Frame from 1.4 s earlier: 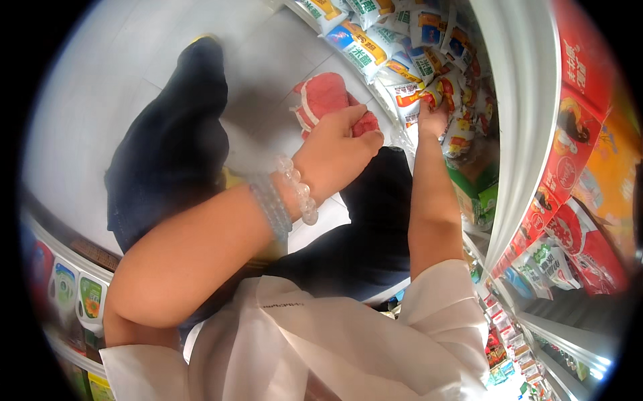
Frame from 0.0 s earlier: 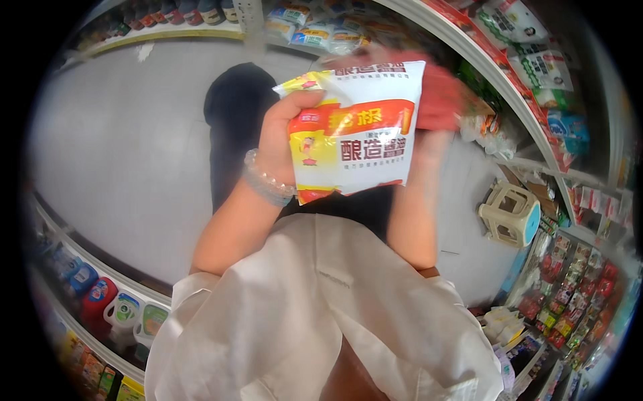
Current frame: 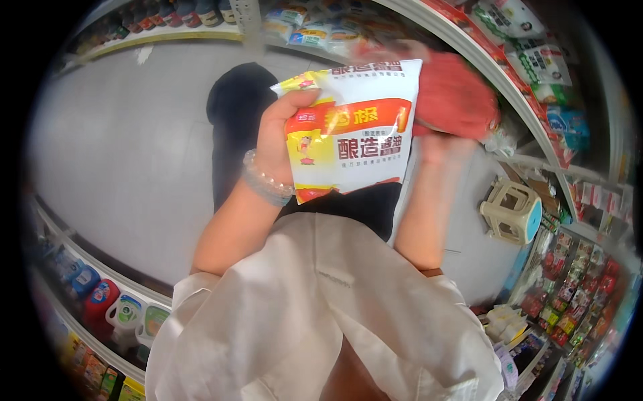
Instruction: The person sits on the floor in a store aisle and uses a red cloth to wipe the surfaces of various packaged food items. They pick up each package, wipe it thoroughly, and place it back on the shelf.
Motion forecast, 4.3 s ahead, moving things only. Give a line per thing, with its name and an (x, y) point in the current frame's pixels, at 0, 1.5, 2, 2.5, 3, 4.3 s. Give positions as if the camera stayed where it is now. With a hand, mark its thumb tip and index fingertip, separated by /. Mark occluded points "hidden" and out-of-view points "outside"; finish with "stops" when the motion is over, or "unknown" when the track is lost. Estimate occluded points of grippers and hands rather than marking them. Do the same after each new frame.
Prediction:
red cloth: (452, 97) (423, 158) (430, 128) (431, 150) (353, 130) (403, 214)
white soy sauce pouch with red and yellow label: (351, 130) (362, 147) (401, 141) (381, 150) hidden (387, 159)
left hand: (310, 92)/(348, 90) (336, 118)/(363, 126) (360, 129)/(366, 126) (358, 138)/(376, 132) (330, 127)/(350, 121) (342, 175)/(373, 148)
right hand: (445, 104)/(439, 84) (413, 160)/(416, 146) (414, 158)/(426, 141) (411, 147)/(410, 137) (330, 173)/(343, 135) (408, 174)/(393, 165)

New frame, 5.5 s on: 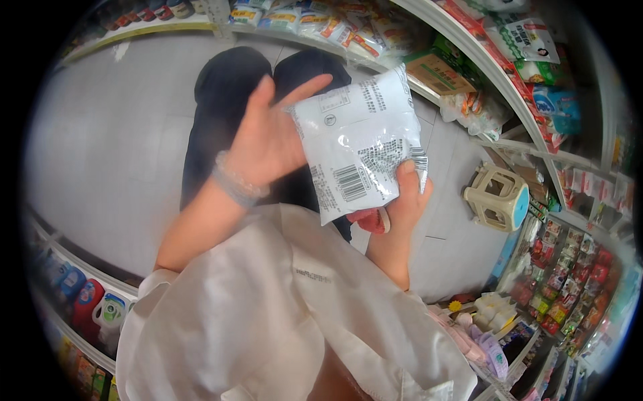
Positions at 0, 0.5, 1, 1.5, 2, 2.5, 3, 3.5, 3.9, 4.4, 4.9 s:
red cloth: (369, 219) (377, 224) (417, 189) (369, 197) (375, 195) (379, 199) (378, 199) (373, 191) (403, 155) (360, 98) (349, 61)
white soy sauce pouch with red and yellow label: (362, 145) (356, 153) (354, 176) (339, 126) (337, 132) (345, 133) (340, 137) (337, 128) (269, 115) (246, 106) (241, 106)
left hand: (262, 72)/(331, 83) (305, 131)/(325, 98) (341, 177)/(354, 145) (334, 142)/(325, 103) (311, 152)/(311, 111) (316, 161)/(321, 116) (312, 161)/(311, 119) (308, 152)/(307, 119) (245, 124)/(252, 110) (234, 106)/(222, 86) (233, 108)/(216, 86)
right hand: (404, 158)/(387, 152) (417, 165)/(395, 160) (403, 127)/(380, 119) (396, 136)/(376, 117) (397, 136)/(376, 119) (401, 141)/(385, 120) (397, 139)/(383, 119) (389, 136)/(379, 115) (425, 138)/(420, 117) (354, 71)/(355, 65) (355, 38)/(359, 33)

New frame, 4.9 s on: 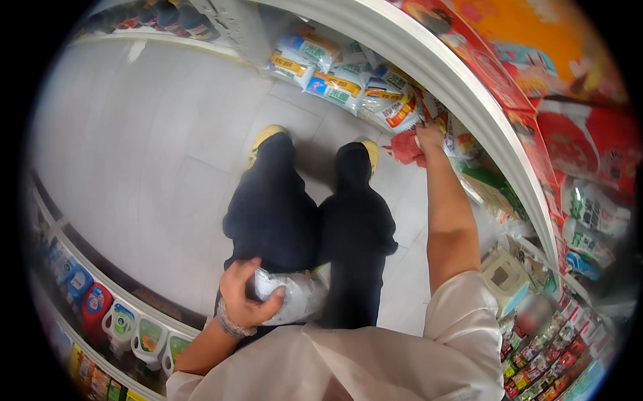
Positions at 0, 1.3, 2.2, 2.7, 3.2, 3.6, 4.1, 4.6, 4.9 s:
red cloth: (406, 147) outside (413, 378) (398, 382) (406, 365) (442, 373) (458, 367) (381, 384) (434, 375)
white soy sauce pouch with red and yellow label: (289, 296) outside stops
white soy sauce pouch with red and yellow label: (401, 110) outside (369, 397) (366, 380) outside (410, 390) outside outside outside
left hand: (279, 288)/(256, 261) (371, 384)/(411, 367) (375, 384)/(393, 355) (361, 367)/(381, 347) (371, 376)/(394, 375) outside (364, 389)/(397, 365) (356, 385)/(397, 375) (358, 391)/(393, 375)
right hand: (421, 121)/(426, 111) (459, 390)/(457, 384) (399, 383)/(435, 371) (391, 380)/(407, 386) (439, 385)/(427, 348) (426, 375)/(431, 347) (458, 383)/(467, 358) (337, 394)/(346, 396) (411, 381)/(435, 366)

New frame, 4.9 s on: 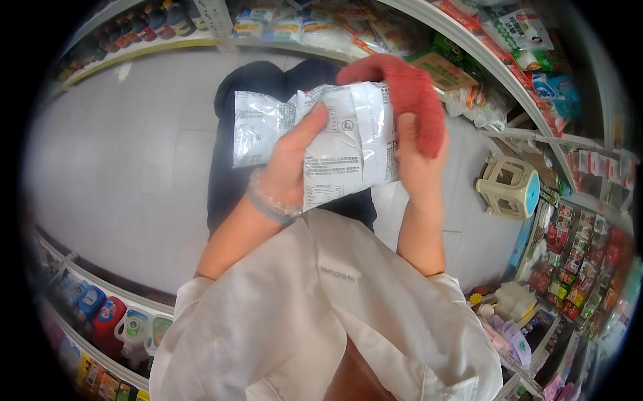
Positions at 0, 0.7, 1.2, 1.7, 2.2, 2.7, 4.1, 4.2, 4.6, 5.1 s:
red cloth: (410, 92) (431, 127) (440, 147) (440, 161) (440, 161) (442, 154) (412, 131) (411, 126) (427, 115) (425, 113)
white soy sauce pouch with red and yellow label: (347, 140) (340, 132) (343, 133) (348, 143) (349, 143) (355, 142) (330, 104) (330, 101) (336, 102) (337, 106)
left hand: (320, 103)/(363, 103) (317, 122)/(332, 81) (329, 130)/(339, 99) (353, 133)/(368, 107) (363, 127)/(376, 107) (366, 123)/(377, 110) (315, 102)/(303, 72) (305, 103)/(311, 80) (306, 113)/(316, 88) (299, 109)/(313, 92)
right hand: (395, 116)/(404, 86) (404, 135)/(415, 108) (427, 148)/(423, 130) (423, 165)/(409, 141) (422, 164)/(413, 140) (426, 154)/(408, 136) (420, 130)/(398, 115) (408, 130)/(389, 115) (405, 111)/(401, 89) (401, 114)/(405, 93)

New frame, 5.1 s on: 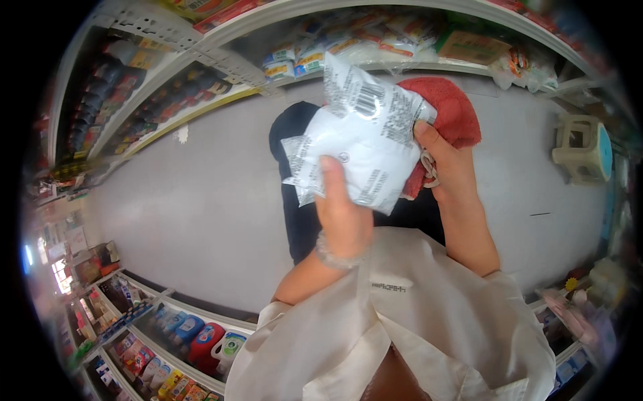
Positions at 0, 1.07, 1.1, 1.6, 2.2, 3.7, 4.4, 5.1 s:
red cloth: (447, 112) (428, 83) (428, 80) (421, 60) (466, 104) (461, 224) (408, 104) (382, 176)
white soy sauce pouch with red and yellow label: (362, 135) (346, 163) (347, 163) (351, 156) (330, 164) stops
white soy sauce pouch with red and yellow label: hidden (409, 32) (409, 32) (403, 32) (445, 78) (372, 153) (386, 180) (356, 129)
left hand: (320, 156)/(335, 130) (325, 155)/(314, 135) (325, 156)/(314, 136) (331, 151)/(317, 138) (342, 146)/(329, 121) (338, 132)/(380, 106) (401, 171)/(401, 126) (354, 141)/(387, 127)
right hand: (421, 124)/(422, 97) (430, 59)/(427, 61) (430, 56)/(427, 58) (423, 37)/(419, 40) (492, 79)/(490, 76) (492, 217)/(483, 188) (406, 140)/(395, 97) (377, 204)/(361, 201)

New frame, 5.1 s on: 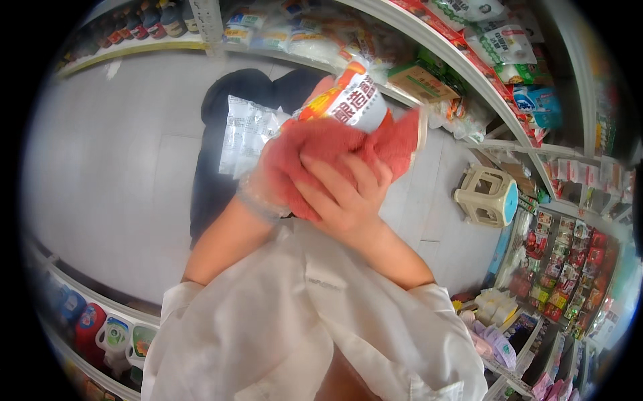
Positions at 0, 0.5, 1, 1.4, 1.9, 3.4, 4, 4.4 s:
red cloth: (337, 160) (386, 147) (454, 165) (446, 154) (372, 122) (427, 129) (398, 83) (395, 71)
white soy sauce pouch with red and yellow label: (347, 105) (335, 120) (406, 139) (356, 145) (331, 158) (364, 177) (362, 161) (361, 152)
left hand: (321, 119)/(359, 117) (335, 156)/(342, 116) (357, 148)/(330, 98) (334, 134)/(359, 130) (326, 132)/(351, 111) (342, 191)/(364, 146) (330, 181)/(336, 144) (319, 174)/(326, 145)
right hand: (319, 187)/(310, 179) (336, 204)/(373, 148) (429, 155)/(429, 136) (459, 159)/(459, 145) (355, 156)/(371, 124) (423, 143)/(428, 116) (394, 104)/(379, 78) (384, 92)/(371, 68)

